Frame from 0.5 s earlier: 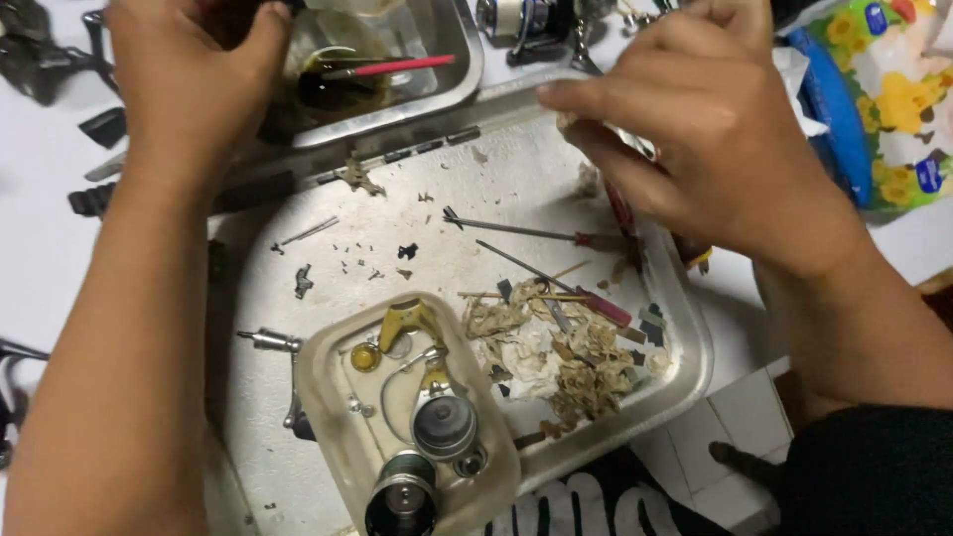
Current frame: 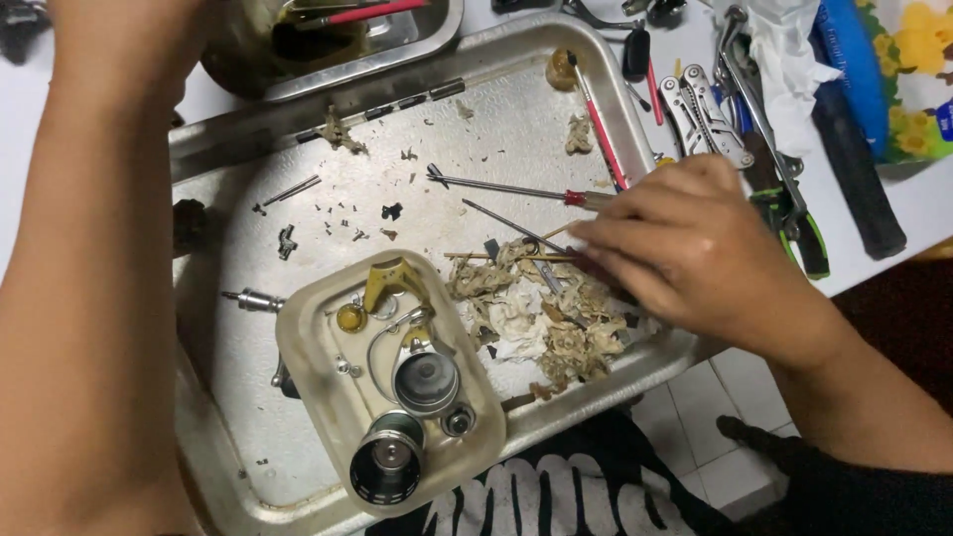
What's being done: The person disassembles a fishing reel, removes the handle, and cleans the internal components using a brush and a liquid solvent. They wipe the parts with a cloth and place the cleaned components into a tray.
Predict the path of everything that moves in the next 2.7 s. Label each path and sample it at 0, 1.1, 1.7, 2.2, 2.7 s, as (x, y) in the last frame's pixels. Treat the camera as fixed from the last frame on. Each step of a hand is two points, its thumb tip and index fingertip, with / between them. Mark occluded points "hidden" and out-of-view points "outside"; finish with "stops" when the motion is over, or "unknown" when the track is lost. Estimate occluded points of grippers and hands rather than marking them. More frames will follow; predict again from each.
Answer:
stained crumpled tissue wad: hidden (547, 150) outside outside outside
left hand: (293, 6)/(276, 33) outside outside outside outside
right hand: (594, 265)/(579, 232) (573, 150)/(554, 135) outside outside outside

